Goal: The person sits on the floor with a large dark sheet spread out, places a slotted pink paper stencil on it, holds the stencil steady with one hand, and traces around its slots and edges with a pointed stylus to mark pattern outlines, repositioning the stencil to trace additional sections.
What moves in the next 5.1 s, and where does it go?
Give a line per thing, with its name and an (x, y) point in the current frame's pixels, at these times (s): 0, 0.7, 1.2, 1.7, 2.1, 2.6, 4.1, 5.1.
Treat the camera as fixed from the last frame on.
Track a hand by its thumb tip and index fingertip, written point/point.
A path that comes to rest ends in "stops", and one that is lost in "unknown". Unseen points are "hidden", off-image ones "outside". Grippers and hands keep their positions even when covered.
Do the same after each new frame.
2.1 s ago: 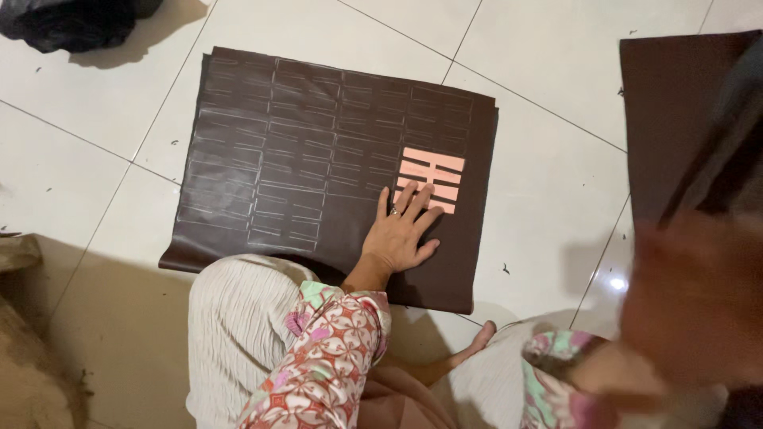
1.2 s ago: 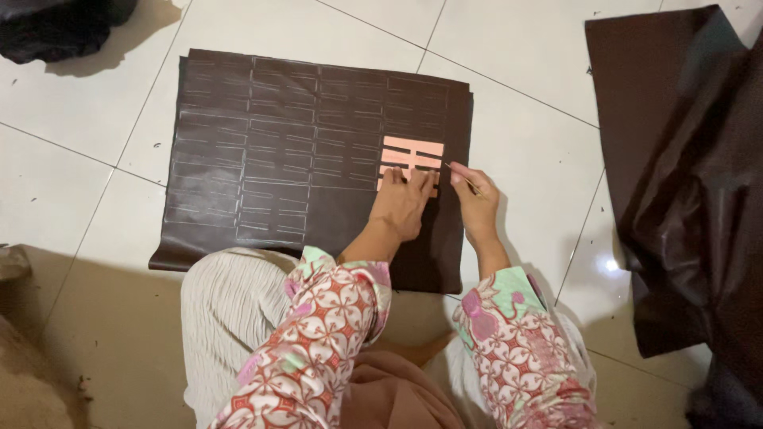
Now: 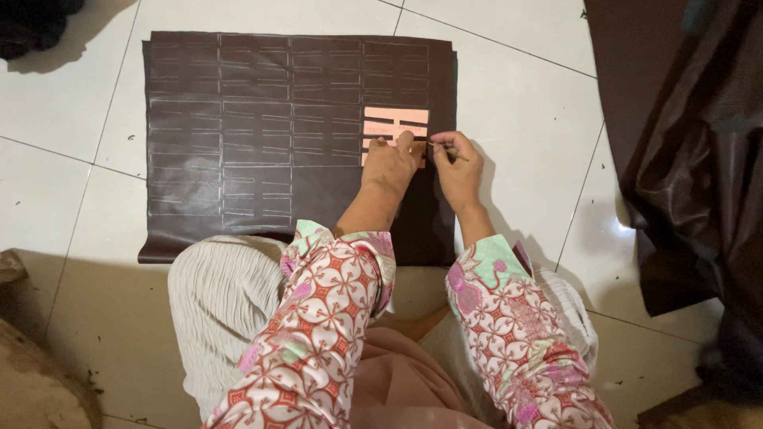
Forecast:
thin pointed stylus: (446, 147) (446, 148) (451, 148) (450, 149) (450, 147) (449, 148) (450, 160) (449, 164)
left hand: (399, 168)/(413, 146) (398, 166)/(415, 142) (400, 164)/(416, 140) (399, 164)/(410, 147) (400, 163)/(409, 145) (403, 166)/(409, 147) (385, 195)/(426, 156) (402, 171)/(425, 155)
right hand: (431, 133)/(429, 125) (431, 135)/(428, 129) (431, 134)/(428, 128) (430, 134)/(427, 130) (433, 132)/(428, 128) (433, 132)/(427, 128) (427, 141)/(424, 140) (426, 146)/(422, 146)

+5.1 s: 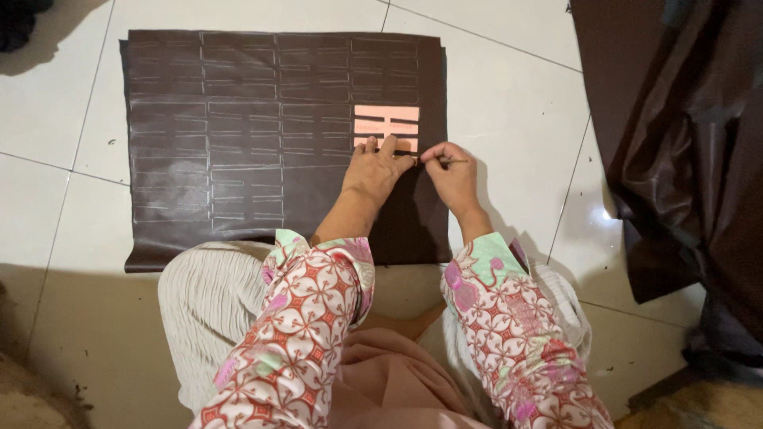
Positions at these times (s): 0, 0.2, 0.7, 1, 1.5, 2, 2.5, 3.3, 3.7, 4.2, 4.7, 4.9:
thin pointed stylus: (444, 161) (444, 159) (444, 157) (453, 142) (445, 130) (443, 131) (444, 130) (449, 114) (445, 109) (446, 113) stops
left hand: (396, 169)/(419, 152) (394, 169)/(417, 154) (392, 173)/(416, 153) (397, 160)/(421, 124) (408, 137)/(417, 108) (405, 143)/(418, 104) (402, 139)/(421, 100) (403, 136)/(421, 88) (417, 143)/(418, 84) (407, 145)/(419, 75) (412, 139)/(421, 73) (417, 142)/(420, 75)
right hand: (420, 143)/(416, 144) (420, 143)/(415, 143) (421, 144)/(416, 143) (433, 121)/(429, 118) (428, 107)/(423, 103) (425, 109)/(421, 106) (425, 108)/(418, 105) (430, 95)/(425, 92) (428, 87)/(423, 82) (423, 88)/(419, 86) stops

